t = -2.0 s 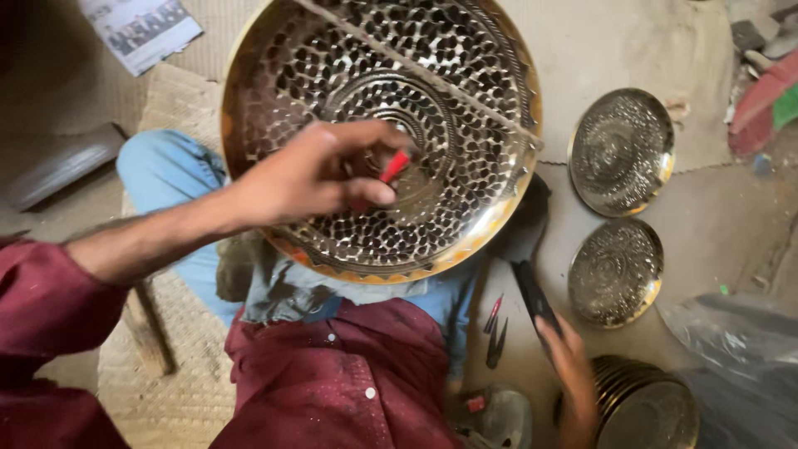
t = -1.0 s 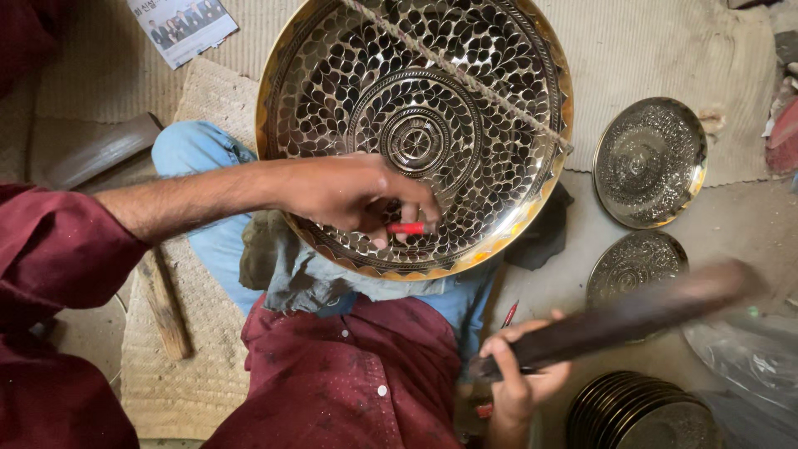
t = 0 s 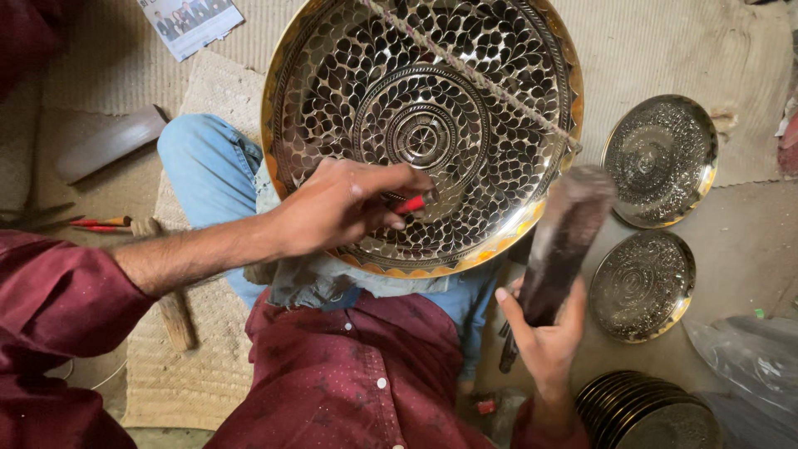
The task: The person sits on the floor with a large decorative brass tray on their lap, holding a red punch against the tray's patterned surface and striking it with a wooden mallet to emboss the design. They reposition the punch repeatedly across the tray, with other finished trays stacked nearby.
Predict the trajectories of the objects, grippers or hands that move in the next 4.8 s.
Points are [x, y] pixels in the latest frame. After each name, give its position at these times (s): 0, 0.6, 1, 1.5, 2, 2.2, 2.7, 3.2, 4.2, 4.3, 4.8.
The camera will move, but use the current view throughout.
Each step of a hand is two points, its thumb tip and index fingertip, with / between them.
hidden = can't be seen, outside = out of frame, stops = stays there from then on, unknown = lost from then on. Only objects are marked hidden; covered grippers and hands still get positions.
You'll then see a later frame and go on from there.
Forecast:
red metal punch: [411, 203] [411, 201] [412, 202] [410, 204] [409, 204] [409, 204] [407, 202] [400, 195] [406, 188] stops
dark wooden mallet: [559, 259] [572, 248] [507, 230] [518, 226] [489, 226] [484, 223] [523, 214] [556, 200] [581, 203] [565, 207] [492, 205]
left hand: [372, 212]/[424, 183] [383, 214]/[430, 180] [381, 216]/[427, 179] [374, 215]/[425, 181] [372, 216]/[424, 182] [378, 215]/[427, 180] [370, 216]/[420, 179] [377, 204]/[413, 179] [390, 197]/[420, 168] [386, 197]/[416, 172] [378, 202]/[415, 175]
right hand: [504, 295]/[556, 261] [526, 271]/[563, 256] [514, 282]/[530, 222] [507, 279]/[539, 218] [509, 276]/[529, 212] [507, 276]/[529, 211] [521, 271]/[533, 208] [522, 261]/[543, 223] [511, 257]/[589, 196] [512, 256]/[557, 203] [512, 256]/[547, 193]

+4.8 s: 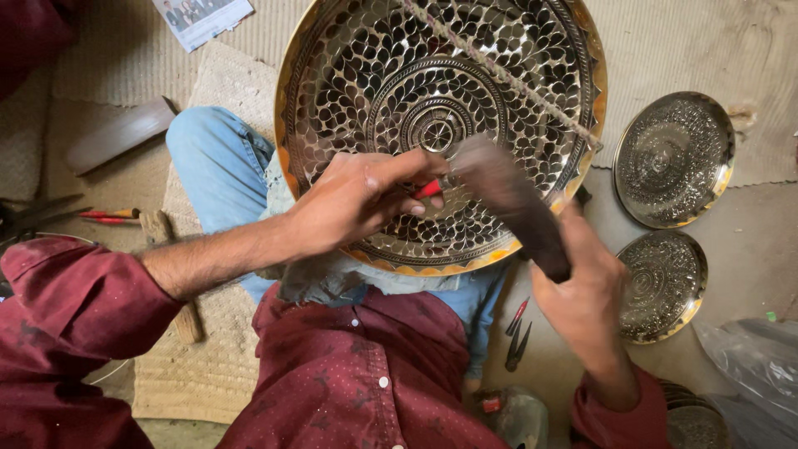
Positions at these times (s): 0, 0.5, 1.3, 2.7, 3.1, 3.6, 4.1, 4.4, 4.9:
red metal punch: [428, 188] [430, 188] [429, 189] [426, 238] [432, 230] stops
dark wooden mallet: [514, 206] [532, 204] [510, 207] [486, 279] [556, 305] [514, 287] [531, 277] [488, 268] [496, 282]
left hand: [397, 202]/[438, 175] [409, 197]/[446, 169] [387, 210]/[439, 173] [402, 236]/[455, 233] [410, 234]/[457, 222] [407, 235]/[456, 219] [388, 226]/[457, 219] [391, 225]/[459, 216] [390, 233]/[454, 223]
right hand: [533, 258]/[574, 194] [539, 258]/[556, 194] [535, 254]/[569, 193] [481, 316]/[517, 300] [485, 318]/[565, 292] [484, 312]/[531, 270] [477, 313]/[537, 271] [479, 313]/[528, 278] [482, 316]/[521, 277]

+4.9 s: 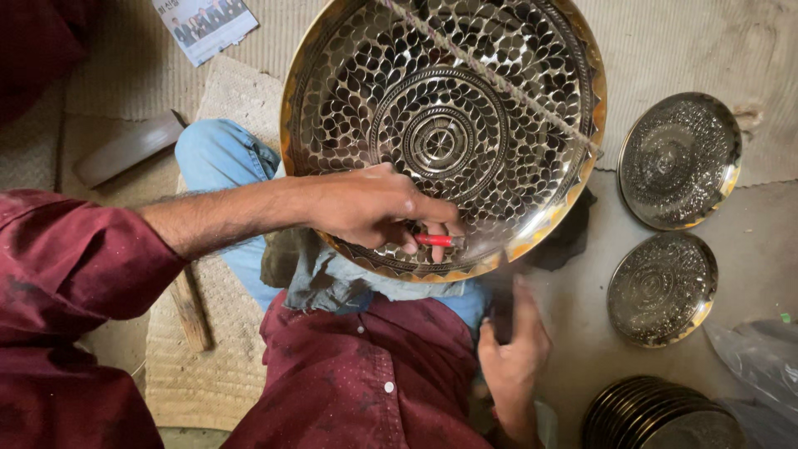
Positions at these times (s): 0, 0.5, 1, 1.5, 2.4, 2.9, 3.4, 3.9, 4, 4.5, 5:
red metal punch: [434, 239] [431, 207] [438, 226] [436, 217] [440, 214] [440, 215] [439, 215] [431, 197] [425, 194] [440, 210] [442, 210]
dark wooden mallet: [501, 289] [573, 322] [609, 287] [531, 246] [506, 236] [561, 224] [506, 235] [519, 241] [568, 260] [646, 242] [555, 207]
left hand: [395, 242]/[458, 232] [410, 212]/[450, 198] [413, 232]/[460, 208] [405, 225]/[451, 205] [398, 229]/[452, 197] [395, 230]/[452, 196] [393, 232]/[445, 196] [412, 220]/[447, 190] [418, 211]/[434, 177] [428, 223]/[448, 191] [406, 228]/[452, 188]
right hand: [488, 323]/[527, 284] [492, 302]/[525, 297] [537, 302]/[602, 286] [541, 301]/[579, 249] [536, 296]/[573, 224] [539, 296]/[576, 223] [538, 294]/[568, 226] [516, 296]/[560, 243] [509, 283]/[577, 254] [562, 273]/[633, 250] [552, 275]/[572, 212]

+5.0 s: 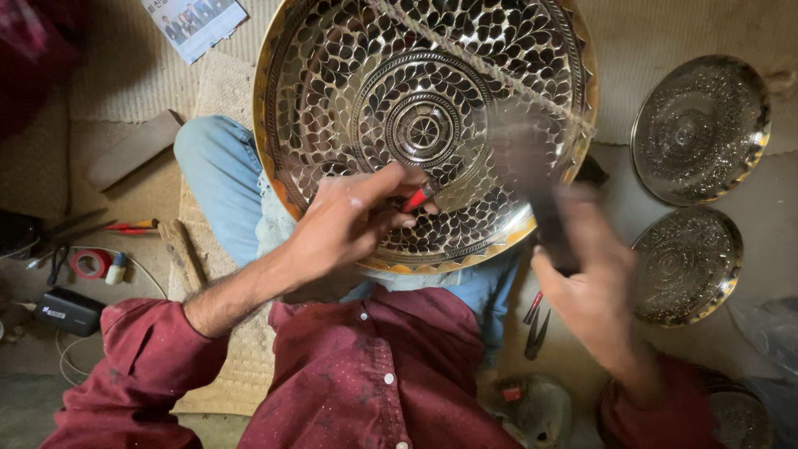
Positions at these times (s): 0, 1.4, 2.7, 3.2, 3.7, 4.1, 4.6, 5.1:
red metal punch: [416, 198] [414, 195] [414, 191] [399, 177] [427, 237] [416, 266] [417, 265] [422, 258]
dark wooden mallet: [536, 190] [509, 194] [500, 203] [512, 211] [548, 300] [561, 354] [475, 299] [509, 301]
left hand: [382, 218]/[424, 175] [392, 212]/[422, 177] [394, 208]/[420, 167] [389, 197]/[416, 166] [406, 243]/[454, 235] [393, 275]/[448, 275] [396, 268]/[451, 274] [402, 267]/[453, 263]
right hand: [537, 261]/[551, 195] [548, 246]/[552, 167] [550, 247]/[550, 176] [543, 261]/[561, 195] [486, 299]/[542, 282] [490, 334]/[550, 336] [475, 323]/[500, 316] [481, 326]/[519, 306]

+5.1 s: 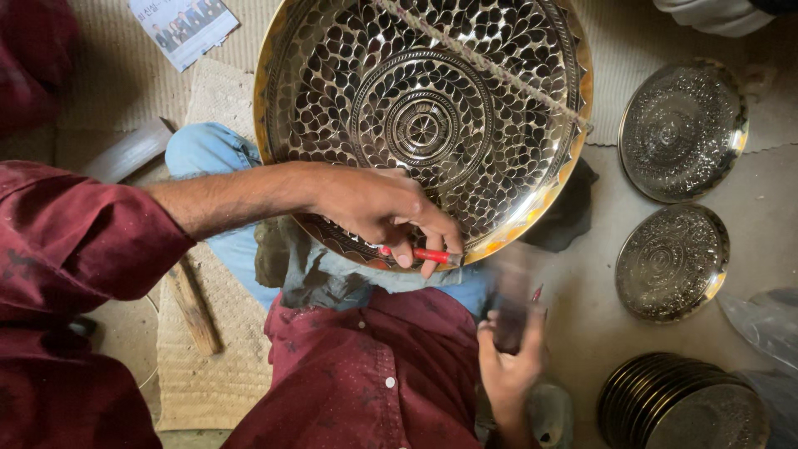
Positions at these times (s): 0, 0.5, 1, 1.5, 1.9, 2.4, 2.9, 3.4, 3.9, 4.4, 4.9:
red metal punch: [428, 254] [428, 253] [427, 253] [425, 253] [424, 253] [440, 233] [433, 244] [440, 232] stops
dark wooden mallet: [511, 299] [519, 295] [533, 295] [489, 284] [492, 281] [523, 288] [566, 292] [581, 286] [562, 251] [503, 246] [568, 251]
left hand: [408, 264]/[459, 259] [409, 259]/[459, 260] [407, 258]/[461, 261] [402, 256]/[462, 260] [405, 261]/[458, 260] [412, 240]/[460, 244] [408, 238]/[461, 240] [420, 240]/[461, 226] [402, 231]/[455, 222] [399, 230]/[455, 222] [391, 233]/[460, 223]
right hand: [484, 325]/[522, 303] [491, 318]/[513, 301] [487, 318]/[520, 298] [495, 319]/[518, 289] [496, 315]/[522, 288] [479, 310]/[508, 299] [498, 301]/[558, 290] [500, 312]/[567, 285] [494, 297]/[558, 250] [504, 292]/[535, 257] [491, 292]/[558, 243]

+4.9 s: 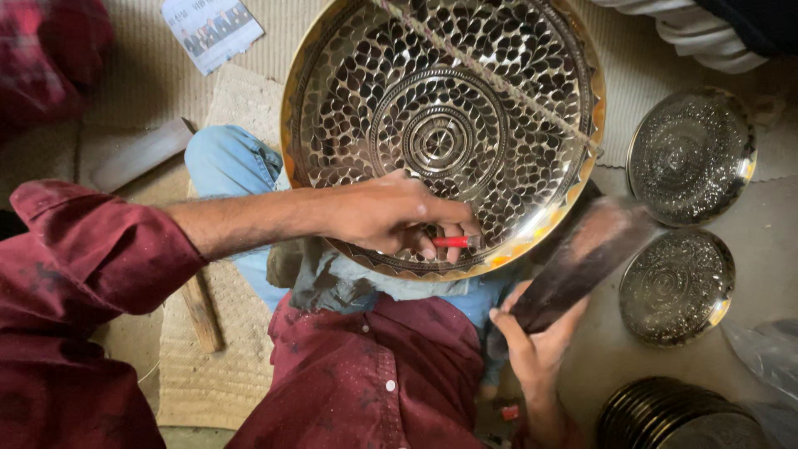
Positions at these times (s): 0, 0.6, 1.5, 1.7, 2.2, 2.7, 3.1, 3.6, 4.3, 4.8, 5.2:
red metal punch: [451, 242] [451, 242] [443, 173] [441, 188] [433, 194] [438, 196] [431, 190] [432, 190] [433, 190] [433, 189] [414, 166]
dark wooden mallet: [576, 269] [585, 276] [612, 275] [614, 268] [662, 220] [710, 261] [678, 155] [555, 160] [513, 186] [551, 165] [555, 191]
left hand: [405, 242]/[473, 236] [408, 237]/[473, 235] [429, 195]/[455, 162] [429, 199]/[454, 173] [428, 207]/[438, 168] [426, 212]/[441, 175] [429, 206]/[437, 166] [423, 203]/[439, 167] [410, 203]/[435, 172] [409, 204]/[434, 171] [416, 177]/[431, 153]
right hand: [498, 306]/[566, 261] [508, 304]/[577, 264] [527, 290]/[586, 274] [533, 286]/[600, 271] [568, 266]/[655, 240] [595, 252]/[659, 233] [566, 242]/[657, 186] [563, 238]/[604, 165] [571, 235]/[563, 170] [562, 241]/[598, 166] [554, 262]/[606, 201]

